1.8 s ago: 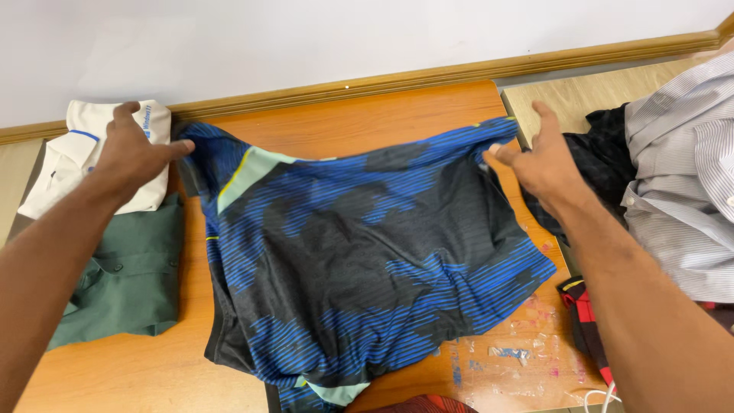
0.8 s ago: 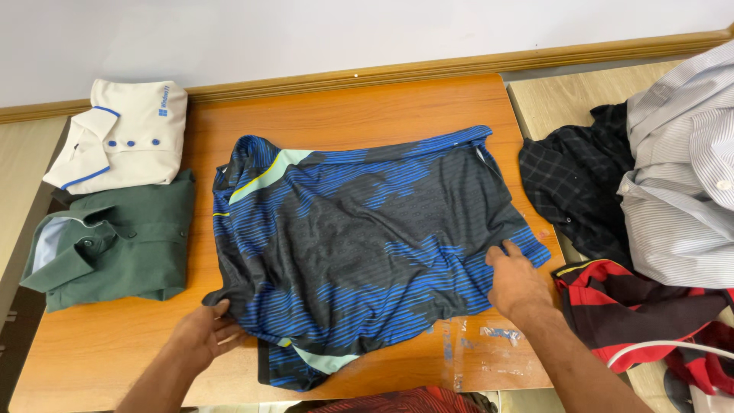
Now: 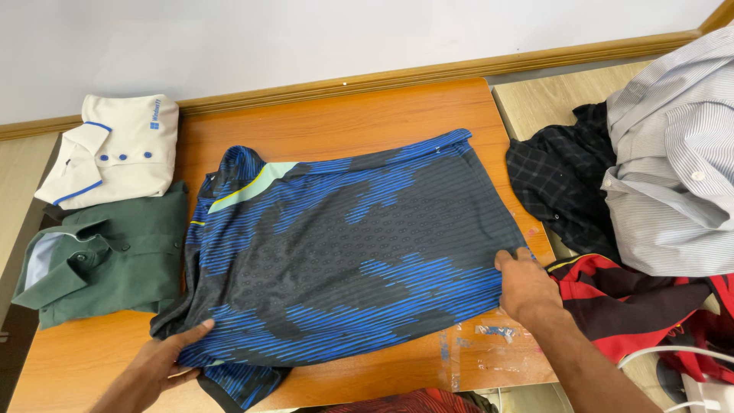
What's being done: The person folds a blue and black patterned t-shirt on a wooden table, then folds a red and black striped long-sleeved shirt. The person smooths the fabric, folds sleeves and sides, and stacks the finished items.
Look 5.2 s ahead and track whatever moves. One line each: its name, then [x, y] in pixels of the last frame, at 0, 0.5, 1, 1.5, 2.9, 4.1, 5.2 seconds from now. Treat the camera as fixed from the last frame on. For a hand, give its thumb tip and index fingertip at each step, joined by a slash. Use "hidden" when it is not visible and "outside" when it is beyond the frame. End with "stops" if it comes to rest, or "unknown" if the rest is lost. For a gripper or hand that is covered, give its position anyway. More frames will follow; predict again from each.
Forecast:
blue and black patterned t-shirt: [350, 258] [361, 280] [357, 287] [357, 287] [351, 283] [351, 308] [363, 276]
left hand: [206, 330]/[194, 340] [197, 348]/[184, 351] [215, 308]/[171, 293] [218, 254]/[204, 239] [221, 199]/[218, 194] [205, 229]/[205, 207] [179, 204]/[170, 184]
right hand: [511, 294]/[500, 263] [524, 377]/[520, 368] [459, 279]/[467, 243] [452, 279]/[462, 245] [487, 219]/[489, 192] [489, 243]/[488, 212] [515, 178]/[528, 153]

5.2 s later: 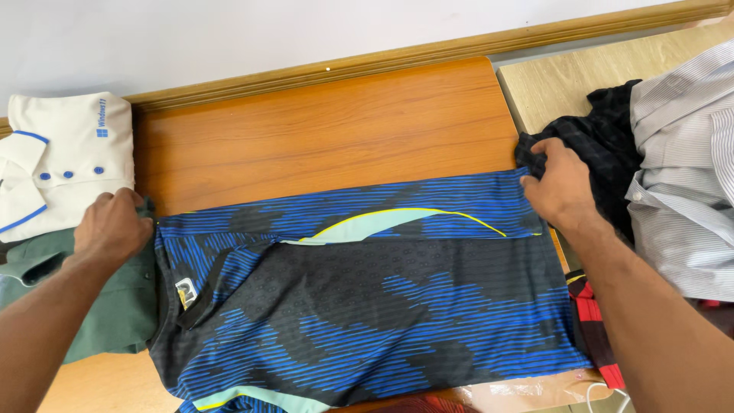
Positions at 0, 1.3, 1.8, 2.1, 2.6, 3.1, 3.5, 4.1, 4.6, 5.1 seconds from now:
left hand: [150, 221]/[137, 198] [242, 291]/[260, 279] [218, 253]/[245, 251] [212, 230]/[231, 199] [210, 269]/[171, 235] [272, 308]/[243, 267] [248, 343]/[206, 294] [209, 353]/[139, 371] [210, 378]/[206, 379] [208, 378]/[219, 376]
right hand: [524, 179]/[538, 152] [470, 308]/[474, 277] [469, 313]/[475, 280] [469, 313]/[476, 281] [469, 314]/[476, 281] [485, 314]/[487, 281] [507, 328]/[518, 279] [535, 319]/[576, 281] [532, 329]/[567, 311] [535, 301]/[533, 298]

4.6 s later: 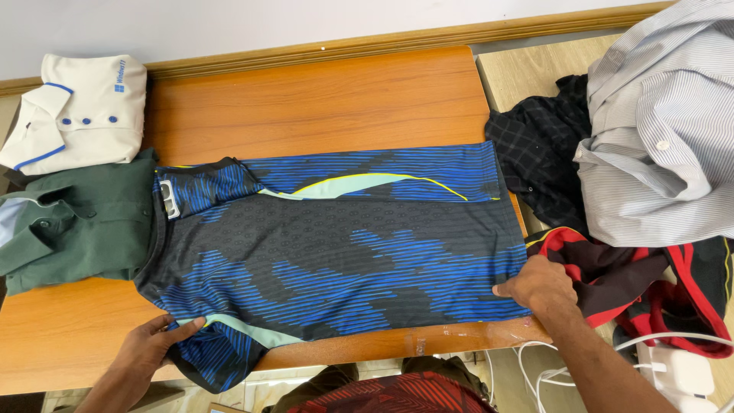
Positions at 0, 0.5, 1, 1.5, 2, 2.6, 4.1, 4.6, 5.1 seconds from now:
blue and black patterned t-shirt: [338, 248] [335, 241] [332, 243] [328, 248] [319, 215] [321, 210] [350, 218] [346, 237] [351, 239]
left hand: [195, 322]/[191, 326] [191, 317]/[203, 318] [181, 344]/[162, 365] [176, 383]/[169, 383] [100, 216]/[127, 218] [176, 283]/[173, 293] [159, 276]/[170, 273] [155, 299]/[159, 293] [188, 249]/[171, 236]
right hand: [496, 291]/[531, 277] [500, 266]/[500, 265] [499, 287]/[512, 268] [502, 307]/[506, 304] [503, 212]/[489, 217] [479, 236]/[481, 240] [520, 219]/[526, 224] [516, 235]/[520, 236] [467, 230]/[484, 216]

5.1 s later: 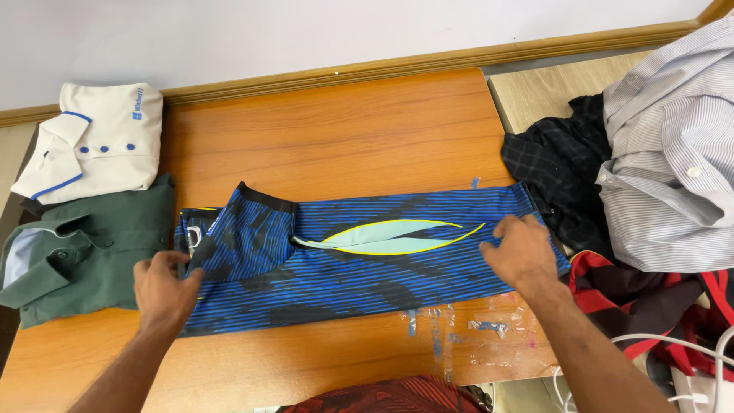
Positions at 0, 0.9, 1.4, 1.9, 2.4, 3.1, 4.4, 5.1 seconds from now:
blue and black patterned t-shirt: [365, 259] [359, 261] [366, 257] [356, 255] [350, 252] [349, 253] [347, 264] [349, 262]
left hand: [200, 273]/[182, 260] [227, 212]/[228, 200] [196, 321]/[212, 310] [263, 285]/[243, 267] [284, 286]/[275, 254] [271, 310]/[270, 289] [244, 315]/[229, 287] [207, 299]/[213, 294]
right hand: [483, 248]/[500, 233] [459, 277]/[469, 264] [465, 268]/[472, 256] [500, 268]/[507, 265] [503, 272]/[510, 268] [514, 265]/[528, 254] [520, 278]/[543, 245] [513, 279]/[541, 269]

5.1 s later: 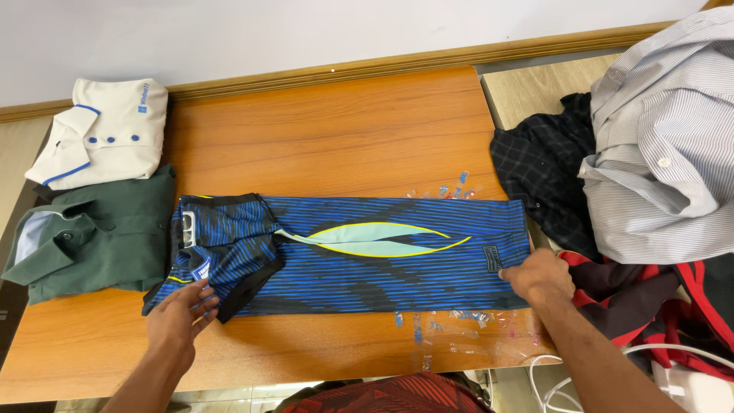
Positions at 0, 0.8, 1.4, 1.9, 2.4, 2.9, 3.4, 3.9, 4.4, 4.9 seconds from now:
blue and black patterned t-shirt: [342, 256] [341, 256] [314, 256] [313, 260] [313, 259] [313, 258] [308, 258] [313, 257] [308, 255] [283, 257]
left hand: [200, 287]/[207, 283] [228, 265]/[228, 274] [242, 266]/[243, 274] [294, 276]/[298, 282] [304, 283]/[308, 287] [304, 285]/[308, 288] [308, 285]/[312, 290] [298, 291]/[302, 294] [282, 286]/[288, 290] [277, 270]/[281, 274]
right hand: [502, 275]/[530, 266] [500, 241]/[513, 228] [416, 253]/[424, 251] [427, 298]/[435, 264] [408, 305]/[414, 276] [408, 291]/[402, 280] [409, 294]/[417, 290] [435, 252]/[451, 259] [415, 237]/[431, 232] [323, 260]/[335, 259]

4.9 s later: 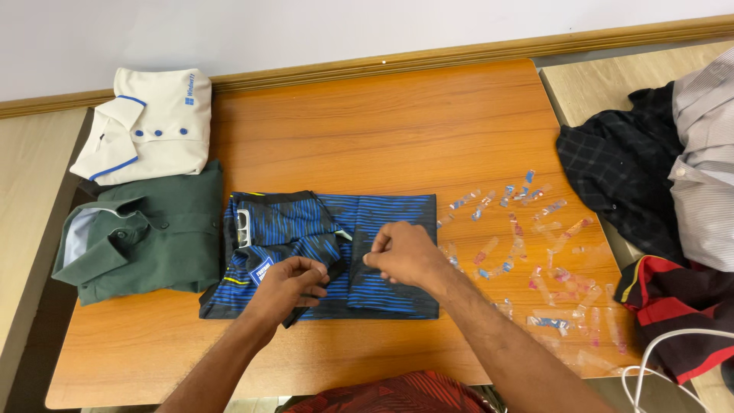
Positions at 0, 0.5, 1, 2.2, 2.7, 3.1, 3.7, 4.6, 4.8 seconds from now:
blue and black patterned t-shirt: [327, 256] [330, 257] [366, 253] [323, 258] [311, 259] [312, 259] [309, 251] [328, 281] [327, 285]
left hand: [320, 269]/[322, 273] [310, 272]/[313, 277] [292, 272]/[296, 274] [284, 250]/[282, 215] [264, 281]/[245, 259] [269, 299]/[253, 278] [267, 250]/[280, 255] [249, 303]/[256, 297] [255, 314]/[256, 311]
right hand: [368, 259]/[379, 258] [415, 252]/[433, 258] [445, 238]/[459, 228] [374, 271]/[396, 254] [361, 273]/[384, 260] [343, 262]/[360, 257] [326, 244]/[328, 232] [391, 279]/[403, 274] [402, 281]/[429, 274]

